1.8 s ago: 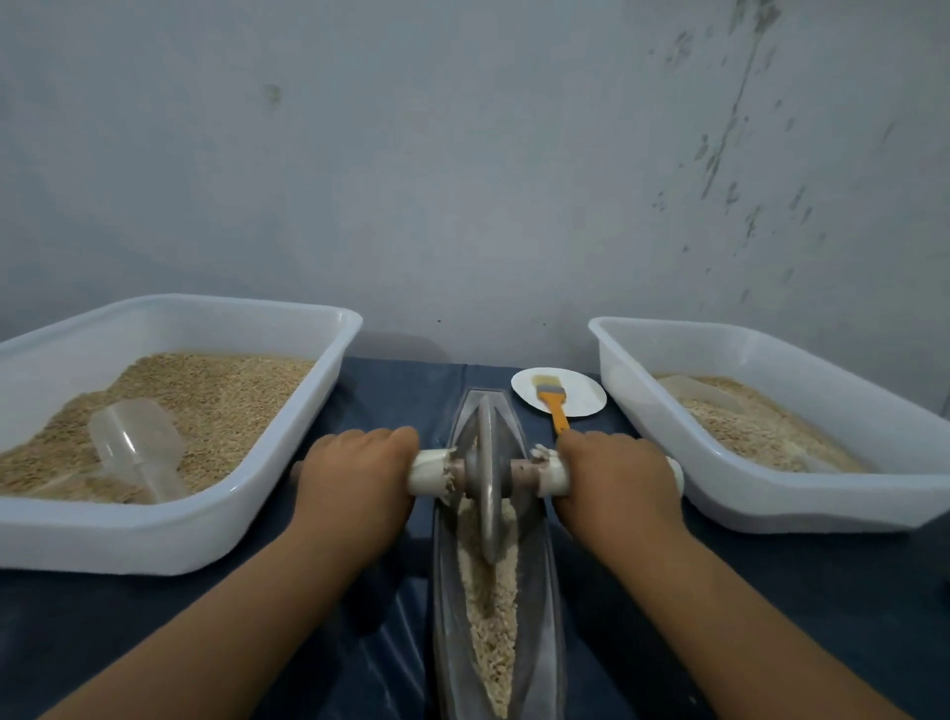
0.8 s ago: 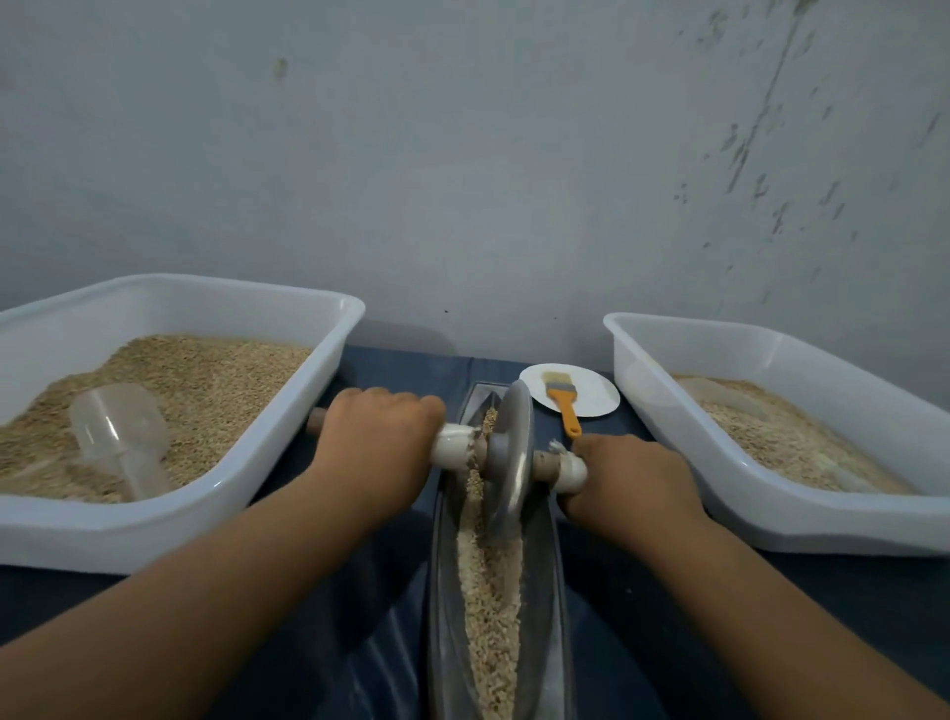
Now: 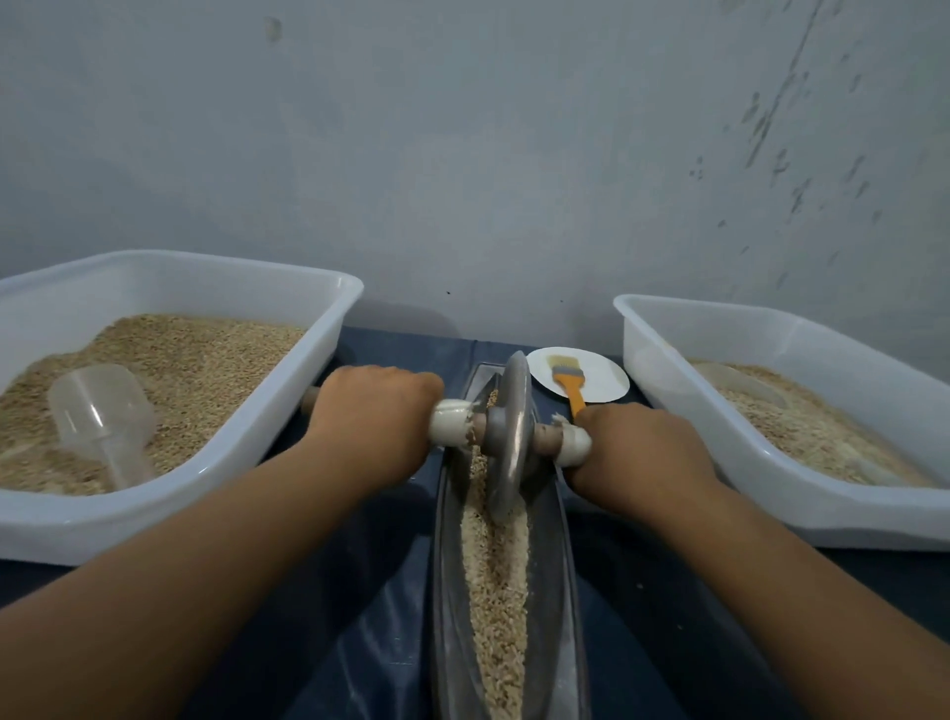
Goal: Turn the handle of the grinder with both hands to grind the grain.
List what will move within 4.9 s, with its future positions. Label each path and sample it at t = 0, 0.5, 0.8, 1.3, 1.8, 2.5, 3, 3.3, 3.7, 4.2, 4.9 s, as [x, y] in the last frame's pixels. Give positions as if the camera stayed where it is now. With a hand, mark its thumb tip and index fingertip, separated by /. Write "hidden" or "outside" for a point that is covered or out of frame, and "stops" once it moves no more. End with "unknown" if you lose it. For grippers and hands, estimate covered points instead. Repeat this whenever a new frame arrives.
metal grinding wheel with white-wrapped axle handle: [511, 434] [505, 455] [519, 431] [525, 459] [513, 461] [519, 461] [506, 484] [508, 462] [506, 478] [502, 504] [519, 562]
left hand: [433, 419]/[423, 407] [406, 449]/[406, 444] [436, 417]/[431, 400] [416, 454]/[425, 436] [413, 445]/[410, 439] [412, 463]/[416, 448] [391, 496]/[395, 481] [414, 440]/[412, 436] [409, 453]/[408, 453] [392, 500]/[388, 498] [358, 584]/[368, 569]
right hand: [572, 454]/[592, 454] [579, 468]/[598, 462] [574, 458]/[587, 456] [581, 494]/[598, 487] [578, 491]/[599, 481] [579, 492]/[598, 483] [585, 509]/[611, 496] [577, 475]/[595, 467] [580, 478]/[590, 473] [588, 514]/[599, 499] [620, 624]/[619, 563]

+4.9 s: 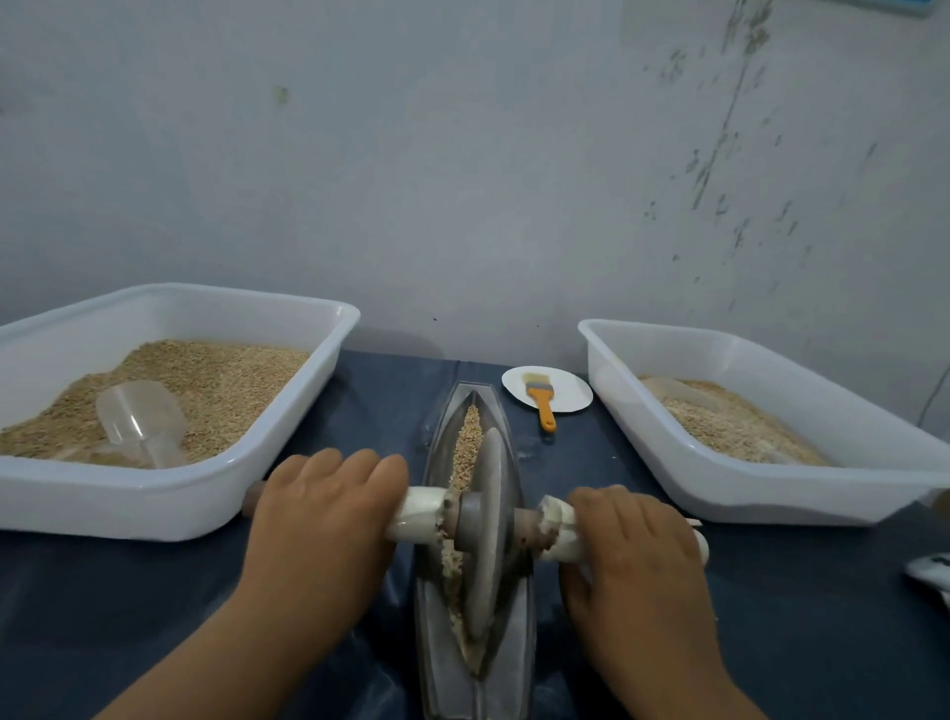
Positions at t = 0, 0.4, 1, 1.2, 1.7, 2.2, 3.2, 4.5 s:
metal grinding wheel with white-wrapped axle handle: [487, 526] [474, 519] [466, 508] [471, 485] [483, 460] [480, 435] [477, 445] [488, 427]
left hand: [361, 546]/[370, 527] [365, 546]/[361, 533] [368, 525]/[355, 527] [372, 506]/[373, 496] [409, 441]/[402, 438] [411, 425]/[406, 420] [403, 442]/[399, 434] [424, 421]/[418, 408]
right hand: [568, 576]/[564, 525] [563, 549]/[557, 509] [562, 526]/[551, 487] [542, 505]/[540, 475] [550, 474]/[554, 458] [544, 446]/[547, 436] [540, 453]/[548, 446] [532, 444]/[542, 445]

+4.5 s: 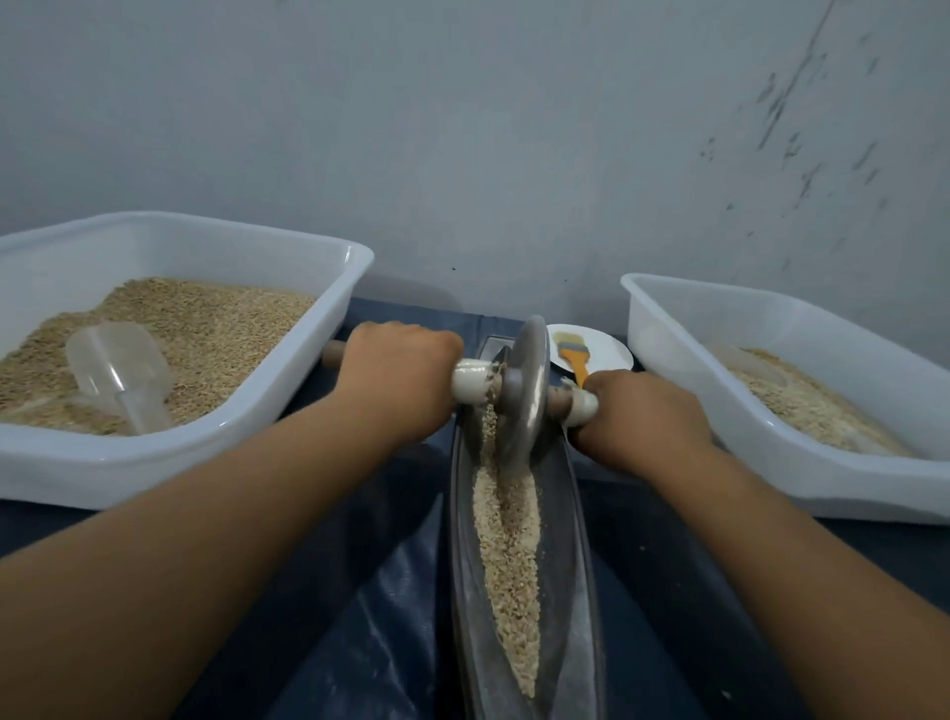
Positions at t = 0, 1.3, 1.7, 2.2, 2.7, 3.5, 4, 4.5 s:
metal grinding wheel with white-wrapped axle handle: [525, 393] [521, 390] [521, 420] [514, 438] [520, 455] [530, 497] [519, 495] [522, 488]
left hand: [450, 383]/[445, 368] [457, 386]/[444, 365] [430, 403]/[430, 399] [419, 427]/[416, 427] [416, 441]/[415, 440] [384, 511]/[395, 496] [387, 519]/[393, 502] [390, 503]/[398, 491]
right hand: [575, 414]/[586, 416] [576, 409]/[584, 411] [584, 429]/[602, 431] [598, 442]/[600, 436] [601, 472]/[610, 453] [625, 567]/[629, 491] [610, 571]/[620, 485] [607, 579]/[621, 480]

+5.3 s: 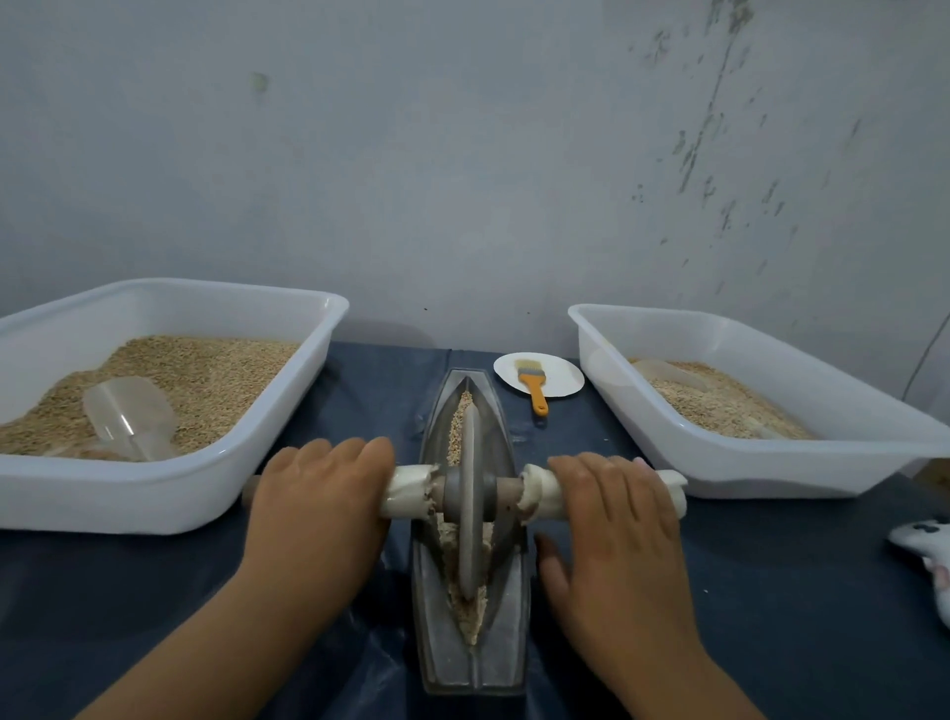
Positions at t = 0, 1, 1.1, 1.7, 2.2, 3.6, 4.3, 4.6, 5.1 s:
metal grinding wheel with white-wrapped axle handle: [471, 494] [470, 492] [465, 502] [473, 491] [480, 500] [469, 490] [485, 503] [485, 474] [473, 471]
left hand: [358, 523]/[361, 506] [361, 520]/[362, 506] [359, 529]/[358, 514] [363, 506]/[364, 497] [365, 512]/[367, 501] [351, 521]/[361, 500] [365, 518]/[378, 490] [365, 485]/[382, 461] [370, 495]/[382, 461]
right hand: [544, 563]/[551, 474] [536, 574]/[548, 474] [534, 583]/[548, 477] [554, 579]/[552, 475] [558, 608]/[555, 484] [549, 565]/[545, 466] [582, 593]/[562, 491] [568, 549]/[549, 448] [559, 535]/[545, 435]

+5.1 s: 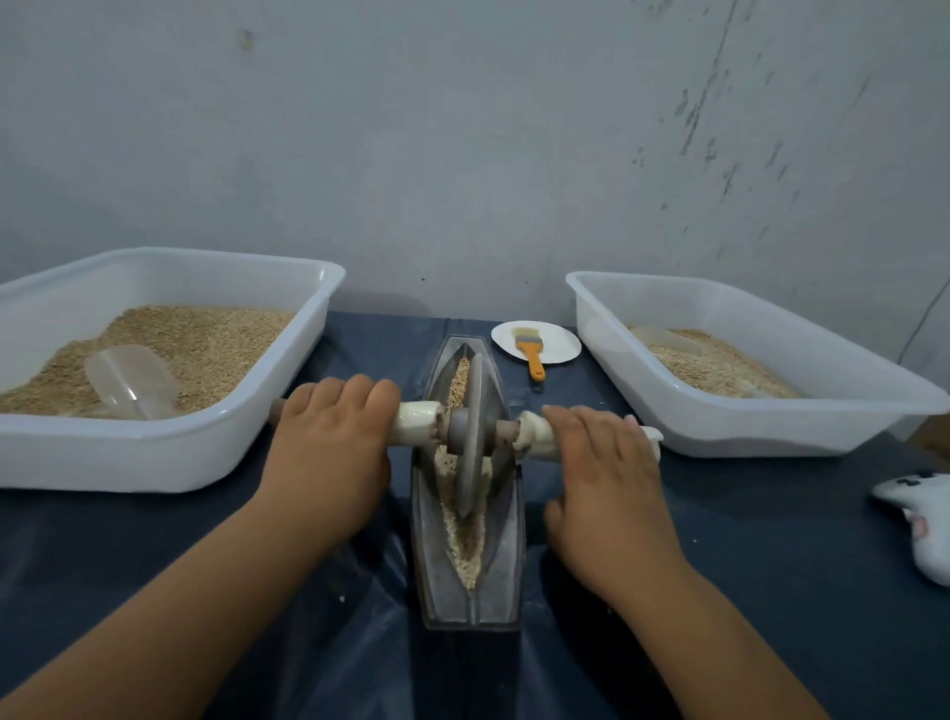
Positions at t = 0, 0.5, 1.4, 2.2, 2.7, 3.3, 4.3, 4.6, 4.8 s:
metal grinding wheel with white-wrapped axle handle: [471, 430] [471, 433] [472, 461] [471, 406] [473, 422] [487, 453] [474, 371] [482, 394] [482, 365]
left hand: [371, 454]/[381, 422] [365, 465]/[372, 433] [350, 488]/[361, 464] [383, 400]/[389, 382] [363, 438]/[379, 416] [382, 496]/[388, 414] [407, 389]/[416, 305] [405, 408]/[427, 326] [416, 372]/[431, 314]
right hand: [554, 490]/[540, 394] [548, 492]/[538, 398] [576, 550]/[553, 442] [535, 444]/[532, 363] [547, 497]/[536, 396] [573, 606]/[555, 452] [524, 407]/[526, 330] [537, 449]/[532, 355] [530, 407]/[527, 359]

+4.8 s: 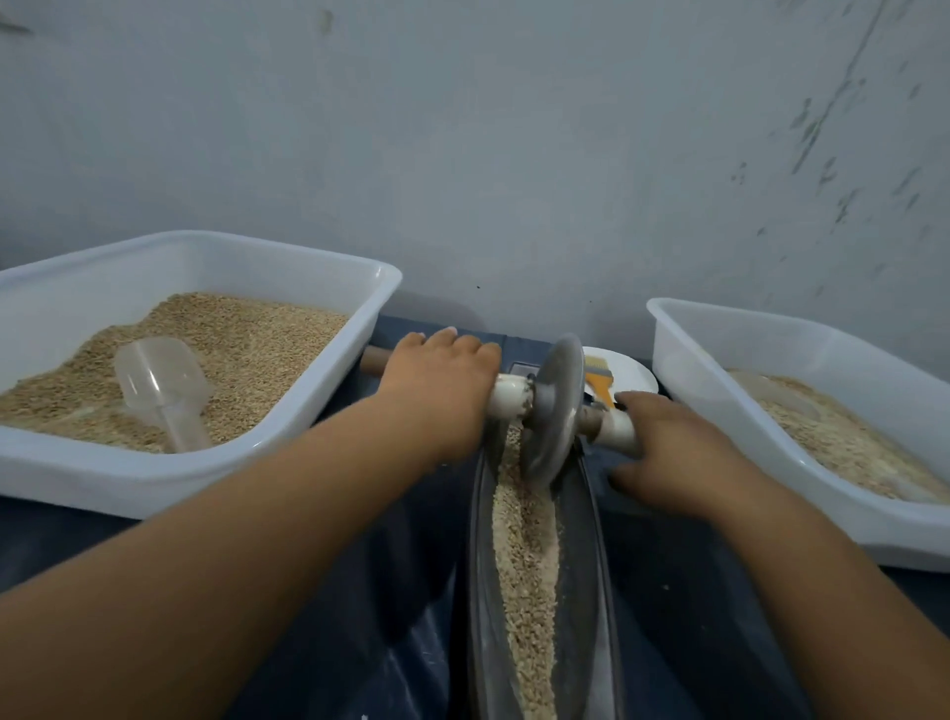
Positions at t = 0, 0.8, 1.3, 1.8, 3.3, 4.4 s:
metal grinding wheel with white-wrapped axle handle: [554, 407] [541, 446] [549, 437] [545, 427] [525, 410] [544, 444]
left hand: [476, 408]/[500, 339] [447, 456]/[487, 383] [456, 431]/[490, 384] [455, 426]/[485, 370] [466, 416]/[488, 380] [461, 441]/[476, 399]
right hand: [607, 465]/[606, 403] [611, 502]/[603, 413] [616, 503]/[601, 425] [609, 482]/[607, 410] [600, 434]/[601, 400] [602, 474]/[599, 431]

